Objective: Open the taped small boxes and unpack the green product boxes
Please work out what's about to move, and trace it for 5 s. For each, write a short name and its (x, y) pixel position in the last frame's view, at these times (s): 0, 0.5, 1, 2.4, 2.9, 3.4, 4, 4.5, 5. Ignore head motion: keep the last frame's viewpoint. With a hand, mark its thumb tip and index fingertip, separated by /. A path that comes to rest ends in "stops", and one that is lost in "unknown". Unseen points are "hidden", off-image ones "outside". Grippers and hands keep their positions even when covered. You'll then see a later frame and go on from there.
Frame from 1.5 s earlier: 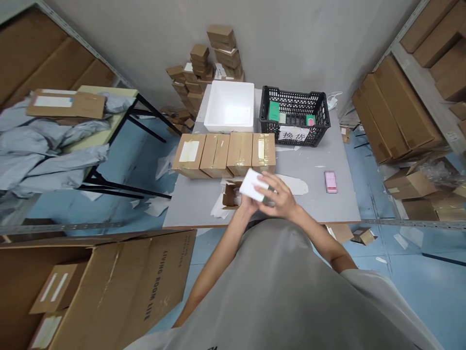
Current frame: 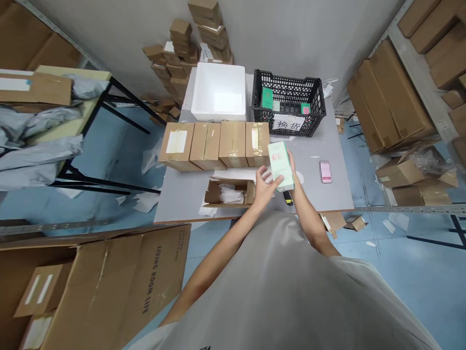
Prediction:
green product box: (281, 165) (270, 157) (264, 151) (262, 149) (234, 164) (266, 157) (285, 131) (280, 92) (272, 102)
left hand: (284, 177)/(269, 167) (273, 178)/(259, 173) (265, 171)/(249, 164) (257, 168)/(250, 162) (242, 169)/(245, 172) (254, 155)/(261, 157) (276, 145)/(273, 144) (276, 99)/(274, 99) (272, 112)/(272, 109)

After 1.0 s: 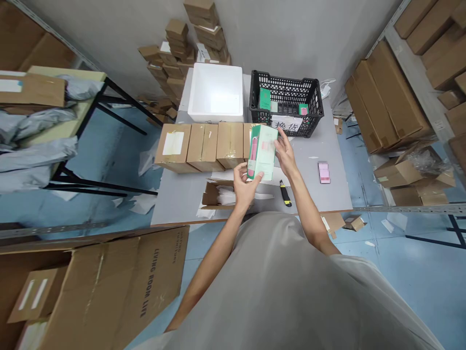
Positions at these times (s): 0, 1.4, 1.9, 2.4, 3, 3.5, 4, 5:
green product box: (262, 153) (260, 151) (232, 166) (264, 159) (284, 134) (278, 95) (270, 105) (275, 100)
open small cardboard box: (226, 195) (226, 195) (226, 195) (226, 195) (226, 195) (226, 195) (226, 195) (254, 185)
left hand: (263, 172)/(248, 166) (256, 170)/(248, 164) (241, 170)/(244, 174) (252, 156)/(260, 158) (275, 147)/(272, 145) (274, 100)/(272, 100) (270, 112)/(270, 110) (237, 192)/(239, 196)
right hand: (270, 136)/(270, 128) (277, 124)/(266, 129) (226, 190)/(214, 189) (262, 170)/(266, 158) (286, 138)/(289, 137) (280, 94)/(280, 99) (272, 109)/(272, 108) unknown

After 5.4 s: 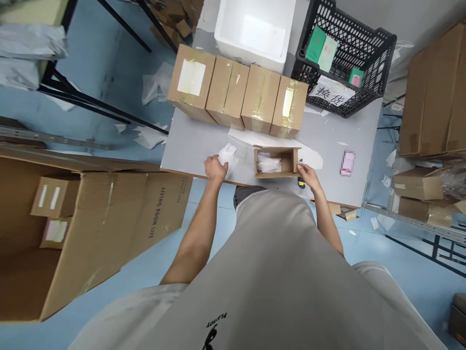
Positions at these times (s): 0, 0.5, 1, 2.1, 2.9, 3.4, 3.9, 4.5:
open small cardboard box: (277, 162) (273, 163) (276, 160) (269, 161) (275, 184) (309, 226) (325, 235) (332, 226)
white packing wrap: (228, 156) (229, 155) (287, 158) (276, 161) (291, 193) (330, 249) (361, 255) (367, 246)
left hand: (228, 164)/(220, 157) (231, 167)/(230, 165) (273, 164)/(279, 160) (257, 158)/(252, 163) (270, 192)/(265, 188) (318, 252)/(311, 236) (355, 257)/(347, 250) (360, 261)/(353, 256)
right hand: (296, 164)/(295, 165) (287, 166)/(298, 157) (296, 165)/(300, 155) (297, 161)/(292, 166) (318, 205)/(310, 203) (357, 264)/(344, 260) (380, 261)/(368, 263) (385, 245)/(377, 244)

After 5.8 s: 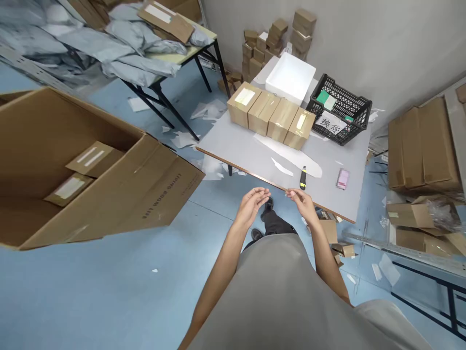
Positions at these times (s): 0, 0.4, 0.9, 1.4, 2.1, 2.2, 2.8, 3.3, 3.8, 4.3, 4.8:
taped cardboard box with white labels: (244, 102) (244, 102) (244, 102) (241, 103) (236, 110) (235, 111) (251, 153) (275, 165) (273, 161) (271, 167) (268, 168)
left hand: (265, 191)/(263, 191) (248, 151)/(247, 155) (239, 120)/(240, 122) (246, 118)/(237, 107) unknown
right hand: (290, 191)/(285, 191) (256, 147)/(253, 152) (243, 127)/(245, 129) (243, 120)/(251, 124) (241, 138)/(246, 141) (241, 139)/(246, 143) (273, 165)/(272, 163) (289, 184)/(287, 179) (286, 177)/(286, 176) (287, 173)/(285, 178) (284, 176)/(284, 177)

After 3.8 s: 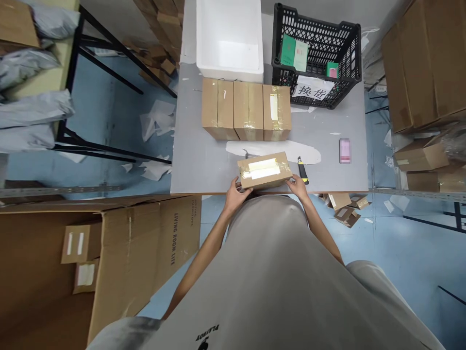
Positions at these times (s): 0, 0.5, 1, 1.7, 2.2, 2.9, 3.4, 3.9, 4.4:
taped cardboard box with white labels: (264, 170) (265, 182) (263, 182) (261, 179) (261, 179) (261, 179) (261, 179) (257, 179) (255, 180)
clear tape scrap: (246, 154) (246, 154) (246, 154) (254, 149) (260, 146) (241, 147) (197, 161) hidden hidden
left hand: (251, 188)/(239, 175) (245, 180)/(244, 181) (242, 172)/(238, 171) unknown
right hand: (286, 180)/(284, 177) (285, 176)/(284, 180) (283, 179)/(283, 178) (298, 171)/(300, 169) (302, 176)/(303, 172) (296, 170)/(297, 168) (282, 171)/(287, 166) (279, 172)/(287, 167) (279, 184)/(285, 187)

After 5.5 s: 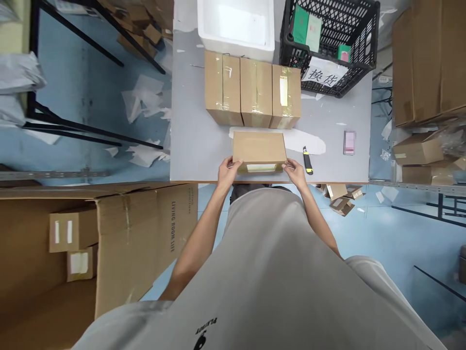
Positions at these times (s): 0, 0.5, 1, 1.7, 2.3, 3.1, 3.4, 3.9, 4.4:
taped cardboard box with white labels: (259, 151) (262, 158) (262, 160) (264, 160) (263, 160) (263, 163) (262, 164) (262, 160) (265, 161)
left hand: (241, 160)/(237, 156) (240, 158)/(237, 156) (242, 176)/(241, 166) (242, 167)/(242, 166) unknown
right hand: (279, 163)/(283, 159) (283, 159)/(284, 154) (283, 173)/(281, 165) (283, 164)/(281, 165) (283, 174)/(281, 173) (287, 158)/(284, 161) (284, 172)/(283, 166) (284, 162)/(282, 166) (284, 163)/(283, 167)

